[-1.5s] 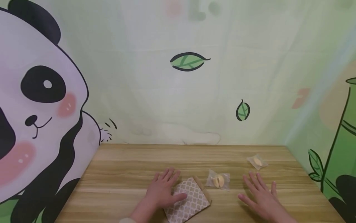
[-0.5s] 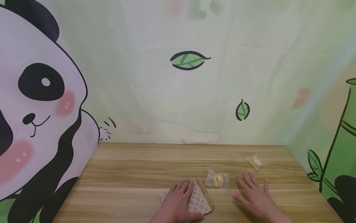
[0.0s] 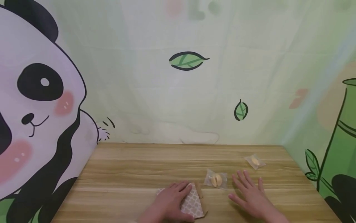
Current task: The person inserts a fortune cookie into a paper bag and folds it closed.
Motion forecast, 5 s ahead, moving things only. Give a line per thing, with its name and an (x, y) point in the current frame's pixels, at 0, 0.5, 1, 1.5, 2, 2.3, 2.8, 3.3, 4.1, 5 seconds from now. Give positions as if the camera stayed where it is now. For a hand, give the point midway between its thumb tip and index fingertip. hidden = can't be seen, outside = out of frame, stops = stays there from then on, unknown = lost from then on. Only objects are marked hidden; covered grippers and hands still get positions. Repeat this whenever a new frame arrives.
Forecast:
patterned paper bag: (180, 202) (171, 199) (171, 198) (171, 200) (171, 199) (171, 198) (171, 198) (171, 198) (170, 197) (170, 194)
left hand: (190, 194) (180, 194) (180, 195) (181, 194) (181, 191) (181, 190) (182, 191) (182, 194) (178, 191) (178, 189)
right hand: (224, 180) (218, 181) (215, 181) (206, 184) (188, 191) (186, 193) (187, 193) (187, 194) (188, 193) (202, 180)

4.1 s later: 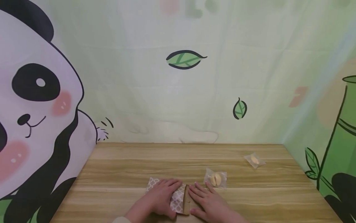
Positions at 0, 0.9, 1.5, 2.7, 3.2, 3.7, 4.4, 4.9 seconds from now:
wrapped fortune cookie: (216, 178) (216, 178) (213, 179) (198, 190) (192, 188) (191, 193) (189, 190) (188, 190)
right hand: (186, 192) (201, 180) (210, 166) (195, 179) (189, 178) (191, 181) stops

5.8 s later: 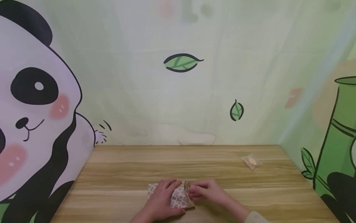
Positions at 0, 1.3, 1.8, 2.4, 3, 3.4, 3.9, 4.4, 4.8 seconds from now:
wrapped fortune cookie: (251, 161) (251, 161) (251, 161) (251, 161) (252, 161) (251, 161) (243, 164) (232, 172) (231, 174)
right hand: (187, 182) (185, 175) (196, 173) (238, 158) (249, 153) (246, 154) (237, 160) (226, 167) (228, 163)

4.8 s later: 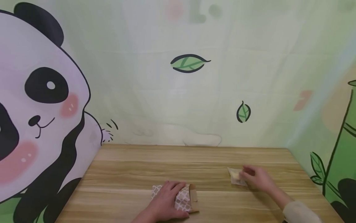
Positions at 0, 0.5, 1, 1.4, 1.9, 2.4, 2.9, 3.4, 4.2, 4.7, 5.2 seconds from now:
wrapped fortune cookie: (236, 176) (234, 177) (230, 179) (222, 181) (208, 191) (202, 198) (198, 195) (196, 194) (196, 196) stops
right hand: (233, 166) (229, 167) (226, 170) (218, 172) (206, 181) (200, 187) (198, 183) (197, 182) (197, 187) (194, 187) (193, 188)

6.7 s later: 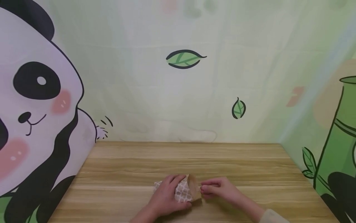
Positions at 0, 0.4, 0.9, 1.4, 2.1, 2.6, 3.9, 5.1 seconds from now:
patterned paper bag: (177, 190) (180, 187) (182, 190) (186, 191) (189, 195) (188, 196) (188, 197) (192, 198)
left hand: (186, 183) (188, 179) (187, 174) (183, 164) (184, 169) (183, 169) (179, 171) (179, 173)
right hand: (198, 180) (198, 178) (198, 174) (201, 171) (201, 170) (205, 177) (201, 179) (203, 173)

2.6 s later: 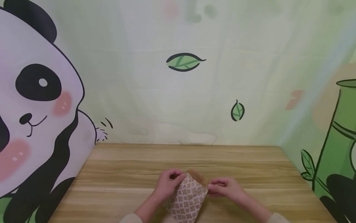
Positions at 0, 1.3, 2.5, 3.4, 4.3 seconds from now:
patterned paper bag: (187, 198) (187, 199) (191, 200) (194, 201) (192, 202)
left hand: (183, 170) (179, 172) (178, 175) (180, 173) (177, 176)

